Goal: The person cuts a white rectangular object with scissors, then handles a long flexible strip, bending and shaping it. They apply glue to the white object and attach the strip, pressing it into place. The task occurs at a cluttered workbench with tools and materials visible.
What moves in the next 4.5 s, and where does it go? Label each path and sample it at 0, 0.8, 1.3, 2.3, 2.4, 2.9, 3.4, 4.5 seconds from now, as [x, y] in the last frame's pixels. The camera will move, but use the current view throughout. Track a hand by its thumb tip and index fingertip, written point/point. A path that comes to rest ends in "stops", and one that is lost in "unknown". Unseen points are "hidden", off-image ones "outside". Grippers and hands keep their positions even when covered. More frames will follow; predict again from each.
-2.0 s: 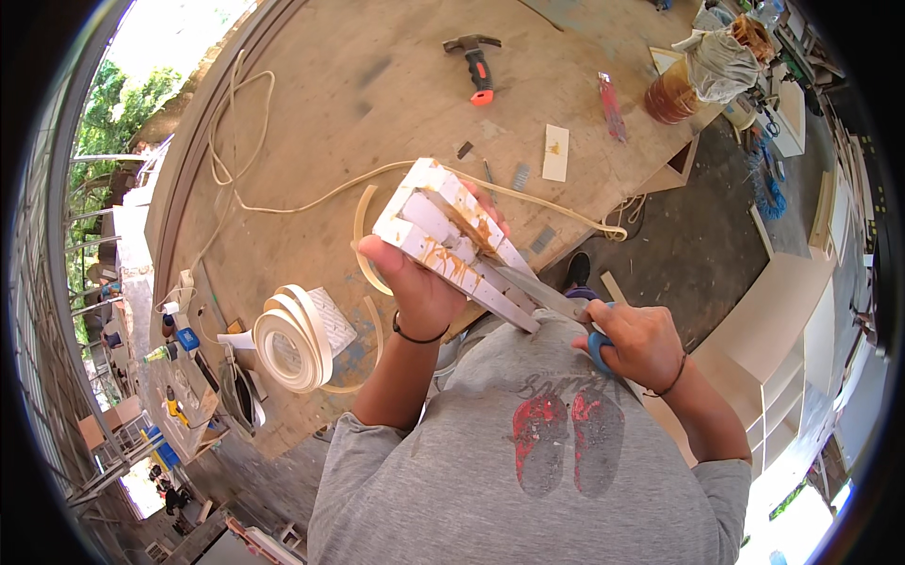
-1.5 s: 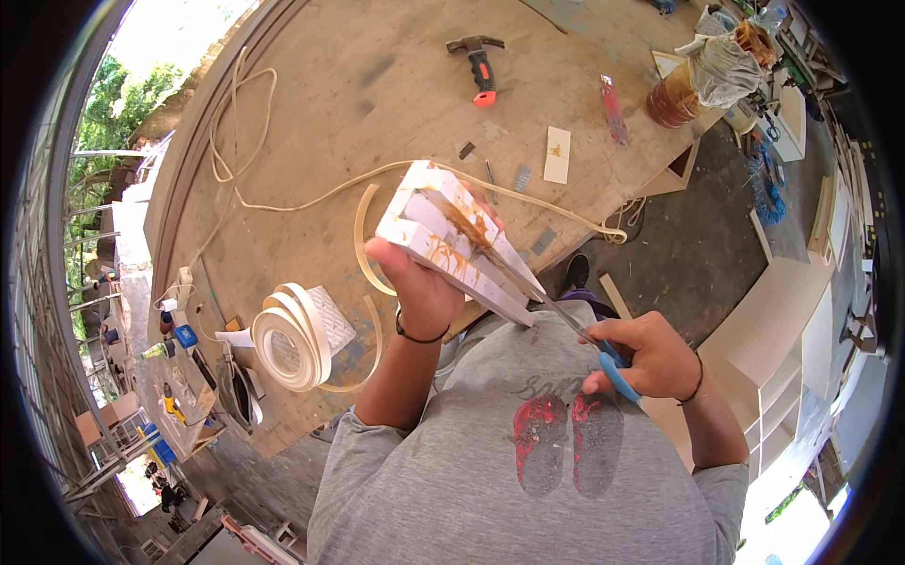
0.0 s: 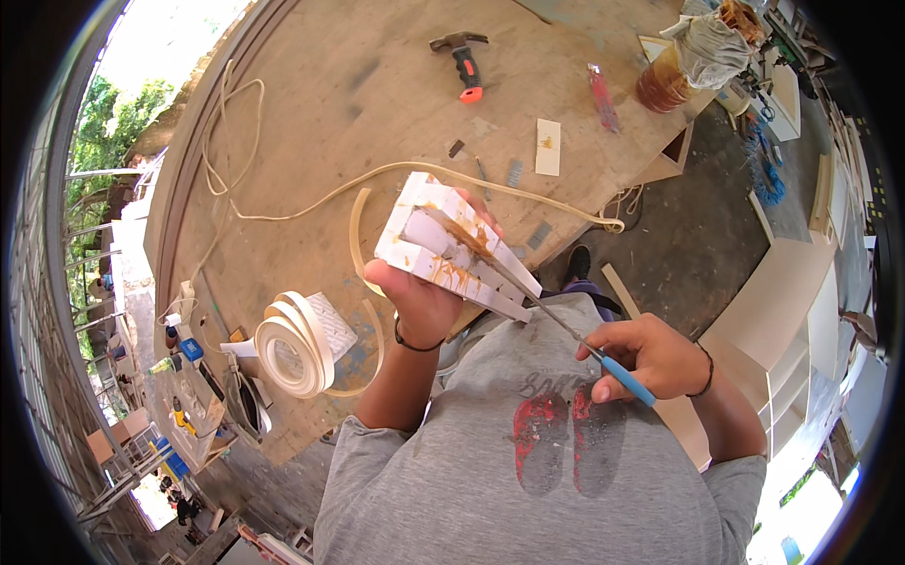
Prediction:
white glue-stained slotted block: [444, 247] [447, 258] [439, 245] [453, 237] [452, 236] [467, 243] stops
blue-handled scissors: [574, 336] [556, 334] [556, 318] [542, 310] [541, 309] [539, 312] stops
left hand: [335, 277]/[462, 194] [343, 325]/[462, 205] [320, 267]/[454, 194] [327, 216]/[442, 169] [329, 209]/[439, 164] [349, 224]/[467, 182] [338, 231]/[441, 178] [351, 228]/[450, 183]
right hand: [592, 399]/[584, 359] [578, 399]/[586, 368] [581, 360]/[599, 334] [546, 359]/[562, 321] [547, 366]/[563, 326] [535, 375]/[554, 330] [547, 380]/[564, 340] [545, 370]/[563, 333]

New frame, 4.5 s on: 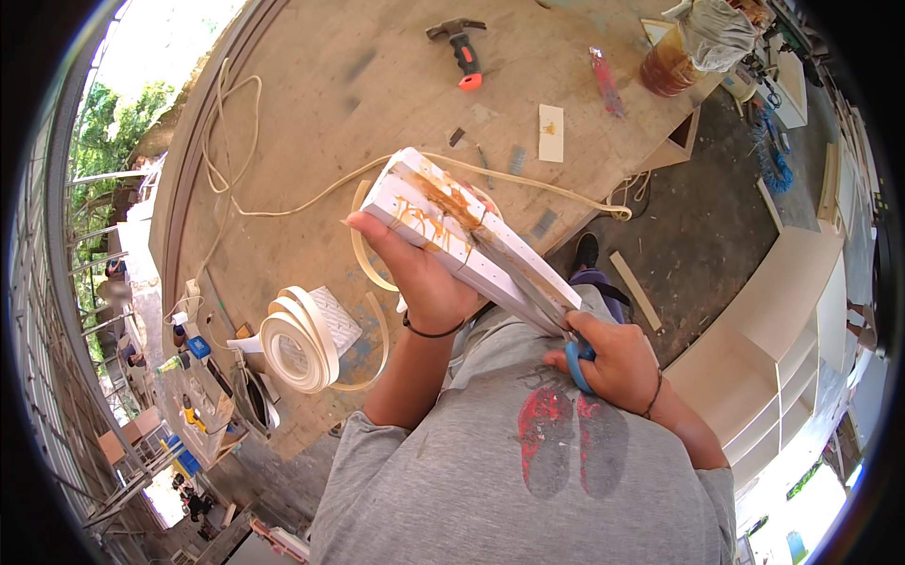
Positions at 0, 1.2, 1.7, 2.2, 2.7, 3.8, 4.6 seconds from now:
white glue-stained slotted block: [458, 234] [455, 253] [468, 266] [471, 265] [470, 257] [455, 238] [511, 242]
blue-handled scissors: [547, 309] [545, 318] [527, 298] [544, 317] [551, 320] [529, 160] [550, 155]
left hand: [343, 223]/[445, 172] [336, 245]/[436, 192] [350, 270]/[475, 211] [349, 261]/[462, 204] [348, 249]/[473, 199] [332, 209]/[439, 165] [386, 194]/[495, 153]
right hand: [550, 364]/[568, 326] [550, 373]/[567, 334] [533, 358]/[554, 317] [548, 373]/[566, 339] [559, 376]/[577, 339] [532, 209]/[544, 174] [544, 221]/[520, 206]

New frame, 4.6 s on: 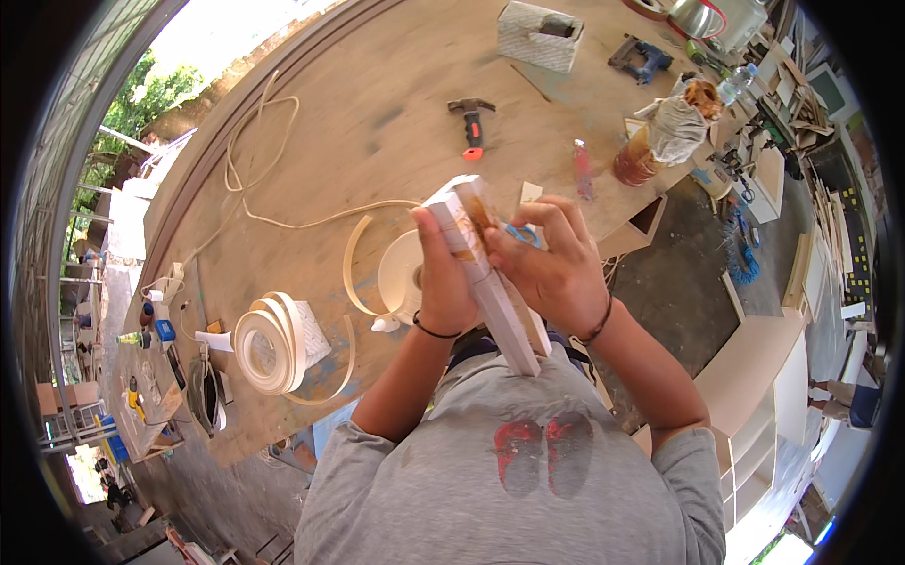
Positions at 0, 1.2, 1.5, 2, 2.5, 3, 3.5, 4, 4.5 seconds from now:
white glue-stained slotted block: [484, 268] [581, 271] [595, 271] [598, 265] [612, 289] [611, 284] [614, 276] [618, 287] [612, 284]
left hand: [402, 213]/[484, 203] [570, 190]/[597, 180] [591, 198]/[616, 190] [536, 329]/[608, 217] [591, 382]/[627, 234] [619, 351]/[611, 227] [636, 365]/[627, 269] [654, 380]/[654, 292] [660, 373]/[649, 285]
right hand: [510, 254]/[495, 237] [606, 245]/[605, 221] [614, 253]/[616, 235] [624, 320]/[628, 280] [626, 330]/[631, 279] [620, 317]/[625, 278] [641, 292]/[620, 285] [640, 294]/[610, 276] [640, 288]/[614, 282]

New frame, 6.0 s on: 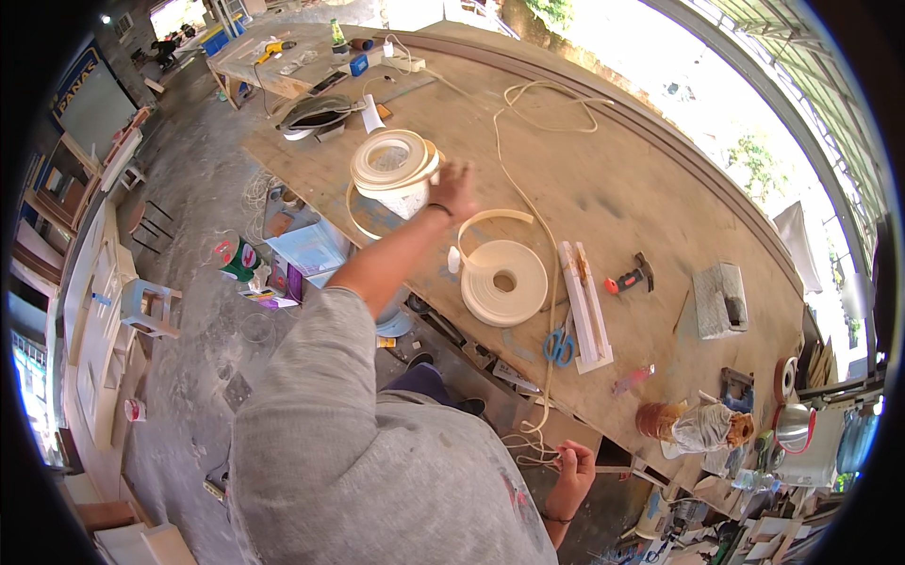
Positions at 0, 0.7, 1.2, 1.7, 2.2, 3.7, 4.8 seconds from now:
cream edge-banding strip coil: [393, 162] [380, 113] [230, 247] [275, 371] [232, 363] [169, 392] [148, 356]
left hand: [479, 205]/[476, 166] [383, 123]/[379, 114] [231, 244]/[239, 221] [249, 367]/[250, 360] [167, 398]/[172, 402] [150, 407]/[131, 405] [123, 403]/[122, 395]
right hand: [572, 450]/[569, 446] [477, 387]/[481, 382] [358, 297]/[398, 245] [285, 355]/[288, 348] [245, 356]/[250, 346] [159, 357]/[156, 347] [175, 312]/[169, 308]

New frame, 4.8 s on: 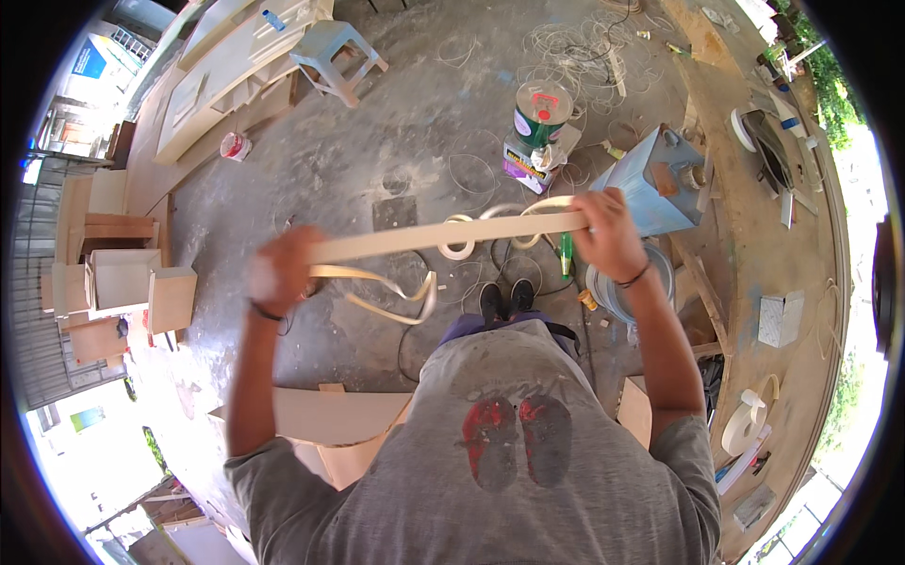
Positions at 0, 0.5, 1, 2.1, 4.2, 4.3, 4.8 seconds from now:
cream edge-banding strip coil: [450, 234] [389, 250] [360, 200] [357, 191] [311, 213] [306, 205] [264, 178]
left hand: [300, 253]/[309, 239] [231, 236]/[218, 190] [182, 211]/[177, 198] [75, 219]/[72, 201] unknown
right hand: [572, 225]/[571, 214] [555, 231]/[550, 206] [591, 179]/[586, 163] [532, 233]/[530, 227] [395, 222]/[400, 220] [378, 188]/[382, 181] [287, 133]/[278, 115]

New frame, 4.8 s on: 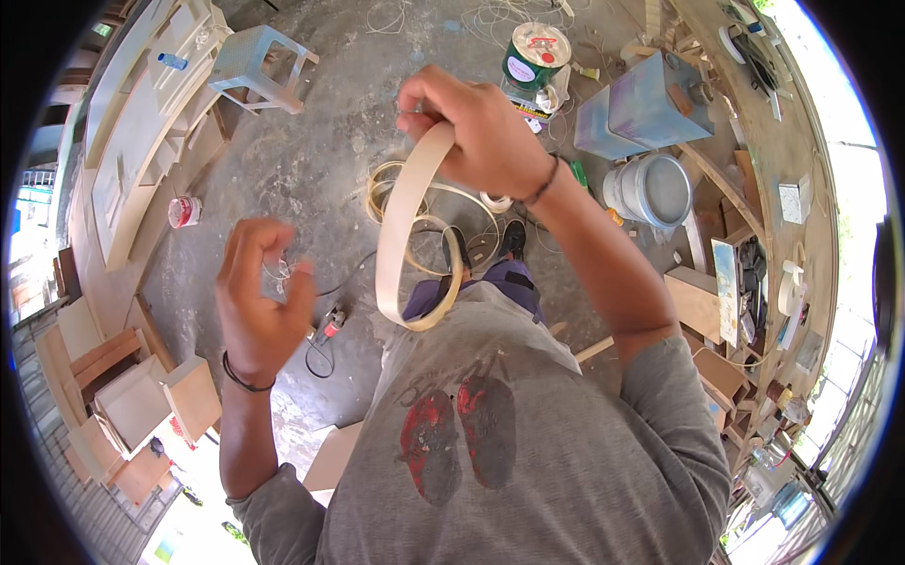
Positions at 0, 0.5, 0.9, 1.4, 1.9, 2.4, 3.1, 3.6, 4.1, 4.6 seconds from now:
cream edge-banding strip coil: [396, 226] [324, 178] [308, 232] [332, 165] [342, 200] [382, 191] [382, 35] [403, 140] [370, 154] [378, 137]
left hand: [315, 262]/[293, 212] [75, 355]/[73, 354] [291, 261]/[227, 184] [140, 299]/[131, 289] [138, 315]/[138, 300] [124, 333]/[121, 329] [209, 288]/[193, 268] [133, 313]/[119, 312] [221, 237]/[212, 248] [249, 259]/[191, 193]
right hand: [401, 144]/[386, 117] [554, 109]/[550, 98] [362, 191]/[355, 179] [527, 125]/[523, 118] [554, 124]/[553, 108] [655, 127]/[652, 122] [656, 62]/[658, 39] [665, 136]/[662, 127] [506, 136]/[499, 117] [527, 151]/[513, 128]

